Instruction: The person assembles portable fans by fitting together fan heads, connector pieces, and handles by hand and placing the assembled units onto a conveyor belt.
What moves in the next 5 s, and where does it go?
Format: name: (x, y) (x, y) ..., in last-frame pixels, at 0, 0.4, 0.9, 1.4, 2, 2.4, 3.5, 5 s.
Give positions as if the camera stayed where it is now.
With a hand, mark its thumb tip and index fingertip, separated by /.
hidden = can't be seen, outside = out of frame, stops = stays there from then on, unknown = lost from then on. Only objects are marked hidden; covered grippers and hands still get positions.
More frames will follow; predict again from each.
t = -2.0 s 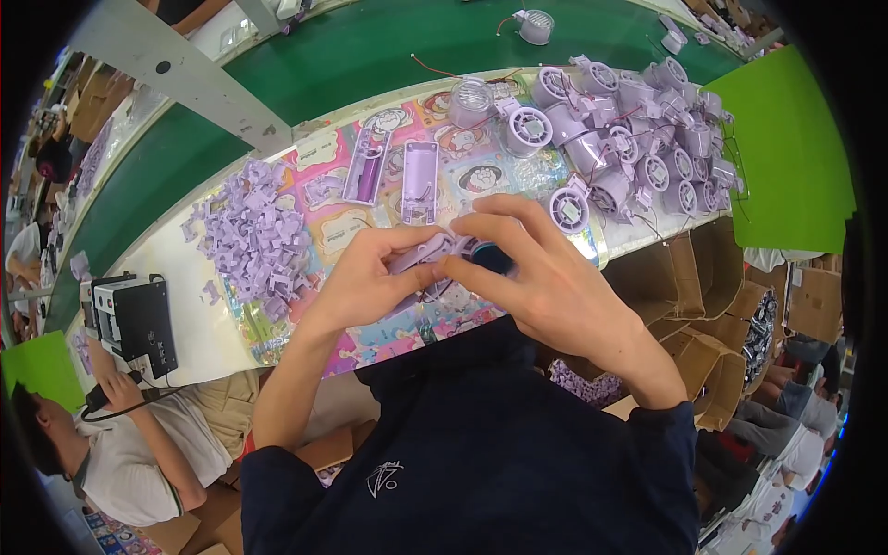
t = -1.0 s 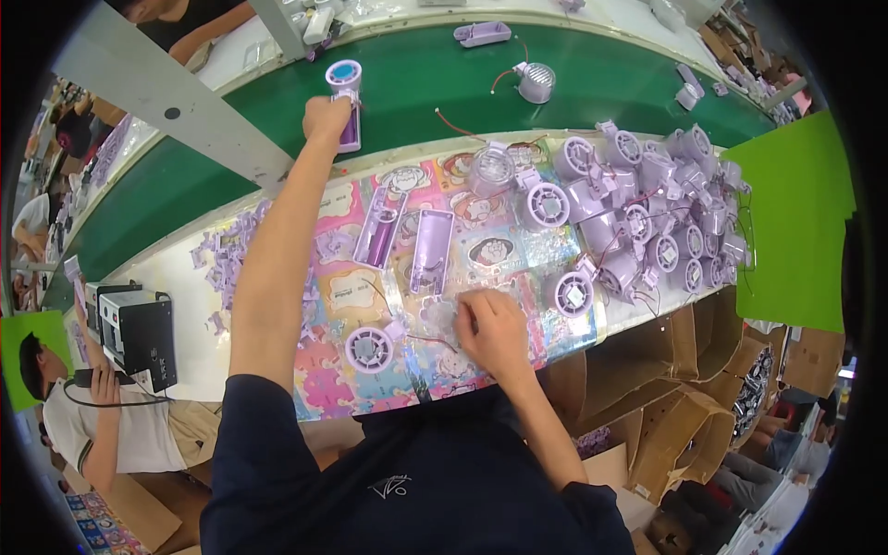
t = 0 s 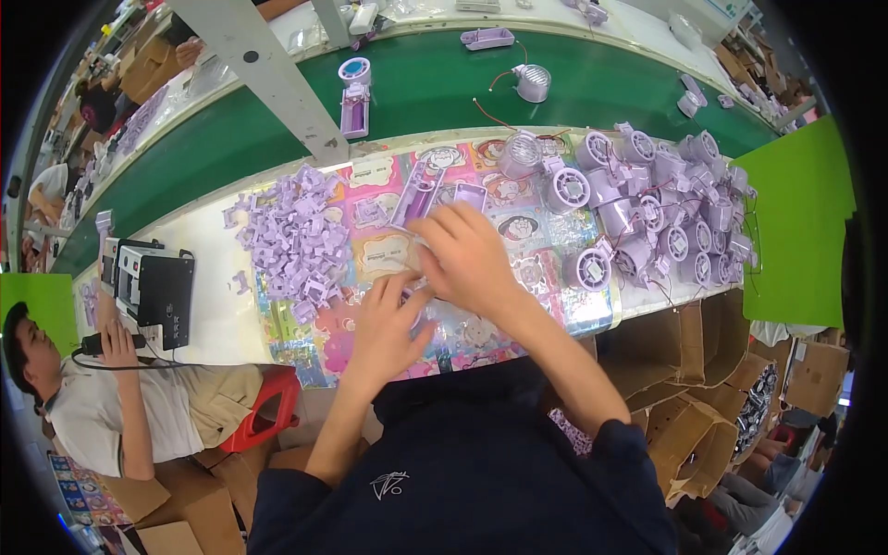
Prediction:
round purple fan head: (409, 304) (408, 317) (406, 315) (399, 326) (410, 323) (466, 321) (518, 283) (352, 68)
purple fan handle shell: (418, 191) (418, 191) (418, 191) (418, 191) (418, 191) (418, 191) (441, 281) (336, 98)
round purple fan head: (531, 83) (531, 83) (531, 83) (531, 83) (531, 83) (531, 83) (531, 83) (365, 96)
small purple connector piece: (369, 212) (383, 236) (403, 268) (425, 303) (435, 307) (495, 293) (474, 281) (342, 87)
left hand: (434, 320)/(437, 289) (422, 319)/(428, 296) (425, 310)/(418, 277) (428, 326)/(403, 297) (419, 313)/(419, 304) (416, 274)/(421, 256) (434, 298)/(459, 243) (411, 78)/(405, 63)
right hand: (429, 247)/(421, 225) (384, 219)/(379, 201) (421, 281)/(444, 292) (414, 291)/(437, 299) (435, 319)/(443, 309) (491, 302)/(493, 299) (514, 311)/(499, 260) (503, 269)/(509, 255)

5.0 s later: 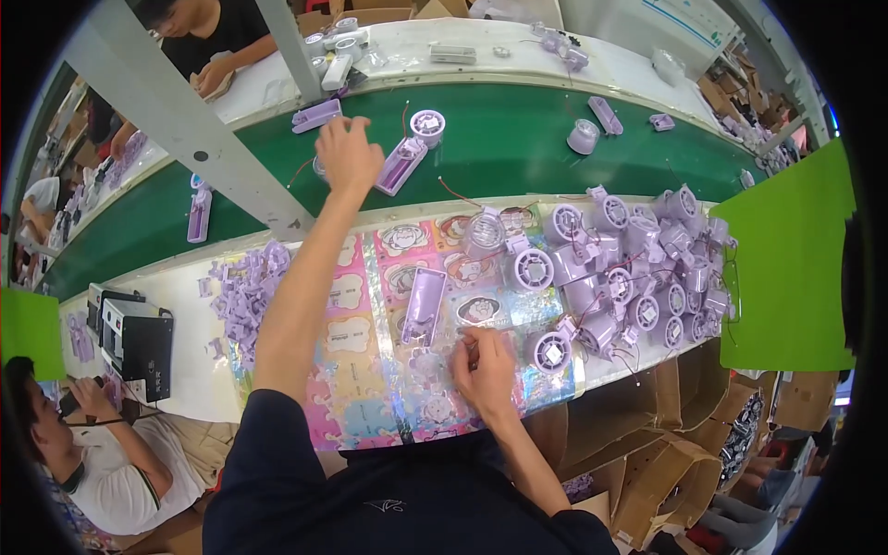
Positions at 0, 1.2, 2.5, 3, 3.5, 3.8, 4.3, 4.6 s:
round purple fan head: (326, 164) (370, 290) (370, 290) (370, 290) (384, 378) (387, 407) (395, 420) (388, 434)
purple fan handle shell: (316, 115) (299, 126) (369, 381) (381, 376) stops
small purple connector piece: hidden hidden hidden (398, 264) (442, 374) (417, 385) (423, 401) (411, 411)
left hand: (372, 144)/(366, 127) (286, 144)/(281, 123) (375, 402)/(354, 380) (371, 352)/(353, 319) (350, 355)/(387, 315) (357, 386)/(396, 360) (404, 402)/(410, 385) (392, 409)/(401, 399)
right hand: (461, 344)/(466, 331) (462, 352)/(464, 347) (339, 311)/(328, 297) (389, 287)/(394, 255) (434, 369)/(436, 329) (417, 388)/(418, 360) (417, 410)/(425, 375) (413, 421)/(415, 387)

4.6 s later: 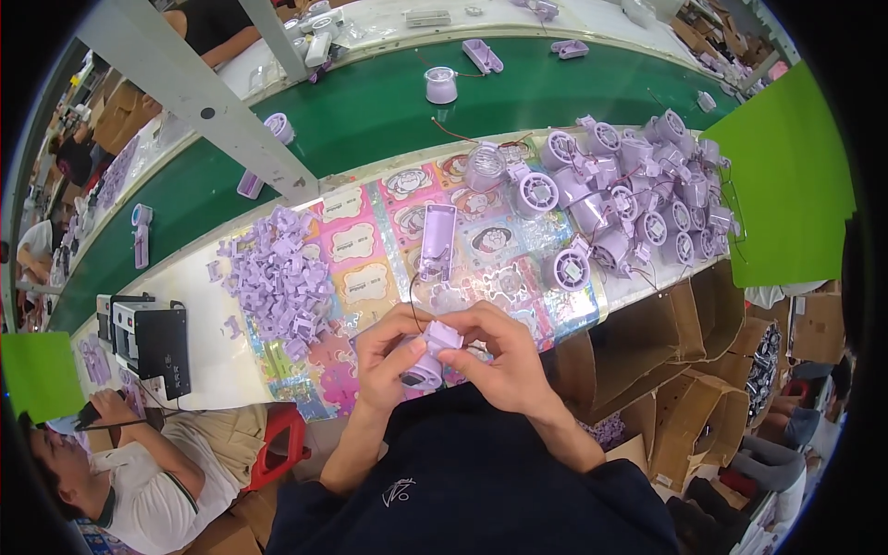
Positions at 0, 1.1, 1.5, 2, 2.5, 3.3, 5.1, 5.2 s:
round purple fan head: (422, 365) (463, 325) (452, 328) (437, 214) (312, 112) stops
purple fan handle shell: (405, 320) (405, 333) (409, 332) (396, 249) (351, 138) stops
round purple fan head: (441, 86) (441, 86) (441, 86) (441, 86) (361, 103) (353, 344) (366, 352) (374, 353)
small purple connector piece: (443, 337) (427, 333) (423, 332) (410, 238) (327, 129) stops
left hand: (422, 344)/(429, 333) (413, 349)/(408, 304) (432, 347)/(423, 305) (427, 252)/(414, 225) (399, 100)/(390, 91) (400, 349)/(366, 308) (370, 319)/(372, 307) (381, 321)/(382, 312)
right hand: (445, 353)/(442, 317) (473, 341)/(452, 293) (483, 325)/(440, 293) (474, 286)/(490, 235) (480, 289)/(482, 281) (411, 254)/(410, 237) (389, 320)/(383, 297) (399, 328)/(393, 304)

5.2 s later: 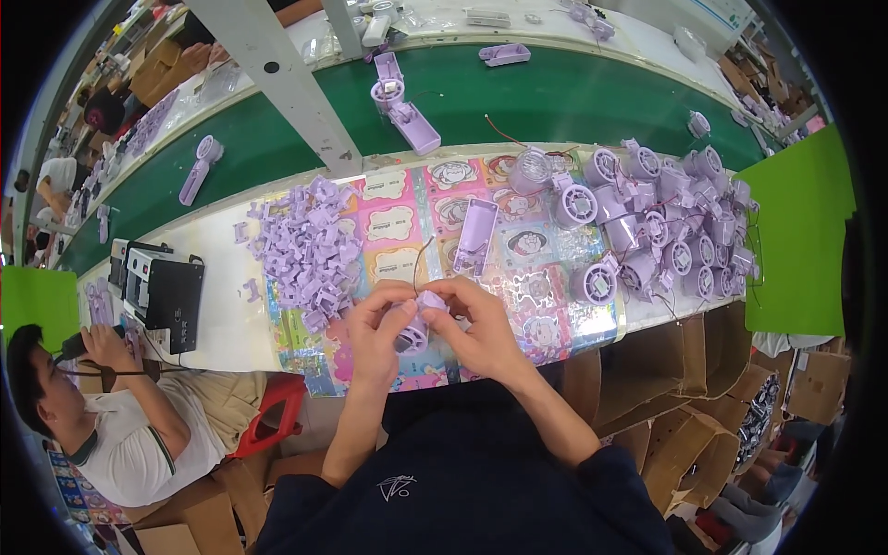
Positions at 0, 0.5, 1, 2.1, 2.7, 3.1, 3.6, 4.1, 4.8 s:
round purple fan head: (409, 333) (505, 303) (501, 302) (491, 316) (516, 297) (530, 323) (521, 324) (510, 326) (521, 332)
purple fan handle shell: (387, 67) (387, 67) (364, 68) (444, 142) (419, 265) (421, 279) (460, 307) (456, 325) (472, 327)
purple fan handle shell: (504, 54) (504, 54) (504, 54) (477, 157) (449, 220) stops
small purple connector piece: (430, 302) (532, 270) (525, 280) (522, 285) (532, 267) (510, 315) (491, 320) (486, 322) (516, 326)
left hand: (409, 306)/(411, 297) (452, 129)/(438, 115) (374, 82)/(354, 64) (462, 187)/(430, 168) (389, 260)/(406, 231) (412, 311)/(418, 287) (438, 311)/(459, 282) (463, 342)/(470, 298) (475, 337)/(481, 313)
right hand: (426, 315)/(424, 291) (529, 273)/(519, 266) (505, 303)/(509, 294) (508, 289)/(505, 281) (490, 302)/(517, 270) (519, 343)/(516, 305) (505, 336)/(520, 293) (505, 343)/(502, 299) (523, 350)/(513, 311)

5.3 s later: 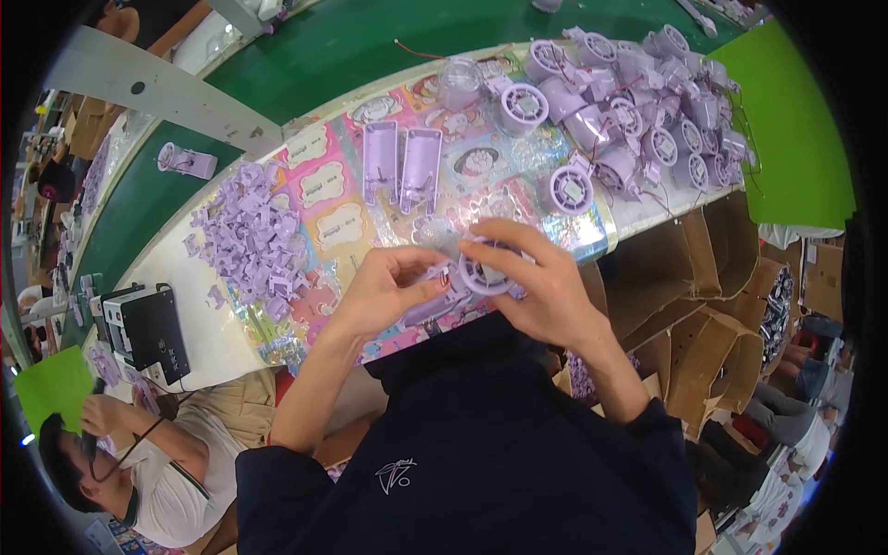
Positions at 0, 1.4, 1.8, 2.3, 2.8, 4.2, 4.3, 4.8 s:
round purple fan head: (486, 266) (144, 128) stops
purple fan handle shell: (431, 297) (196, 144) stops
purple fan handle shell: (379, 161) (379, 161) (364, 177) (346, 199) (410, 265) (328, 85) (318, 72) (310, 46)
round purple fan head: (570, 190) (526, 228) (532, 234) (521, 239) (476, 252) (367, 41) (343, 29) (312, 15)
small purple connector piece: (455, 282) (277, 60) (277, 60) (277, 60) (277, 60) hidden hidden hidden
left hand: (445, 283)/(449, 260) (353, 129)/(396, 105) (360, 218)/(386, 162) (354, 227)/(331, 168) (415, 285)/(426, 226) (352, 89)/(344, 84) (337, 68)/(326, 74) (324, 75)/(309, 42)
right hand: (501, 283)/(468, 247) (495, 245)/(513, 207) (516, 258)/(525, 204) (510, 260)/(511, 208) (485, 272)/(472, 216) (504, 152)/(522, 104) (506, 152)/(521, 111) (501, 150)/(510, 111)

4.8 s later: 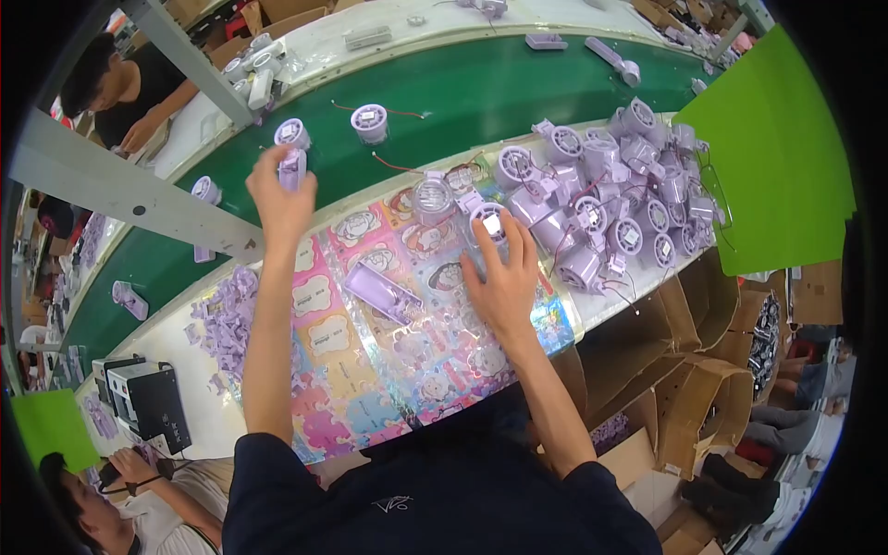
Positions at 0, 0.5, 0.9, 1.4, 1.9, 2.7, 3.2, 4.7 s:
purple fan handle shell: (383, 293) (385, 311) (394, 341) (395, 342) (369, 170) (349, 159) stops
purple fan handle shell: (291, 169) (242, 239) stops
round purple fan head: (291, 136) (223, 217) stops
round purple fan head: (490, 225) (490, 276) (461, 342) (454, 339) (385, 117) (335, 115) stops
round purple fan head: (369, 122) (369, 122) (369, 122) (369, 122) (369, 122) (253, 172) (310, 425) (305, 414)
left hand: (307, 183)/(292, 149) (377, 331)/(394, 291) (400, 363)/(404, 318) (411, 353)/(413, 319) (378, 153)/(367, 150) (298, 164)/(281, 142) (377, 386)/(368, 364) (373, 373)/(356, 335)
right hand: (472, 258)/(479, 223) (483, 290)/(492, 256) (457, 360)/(442, 324) (456, 356)/(423, 330) (465, 316)/(468, 290) (464, 312)/(465, 295) (430, 298)/(425, 286) (380, 328)/(356, 318)

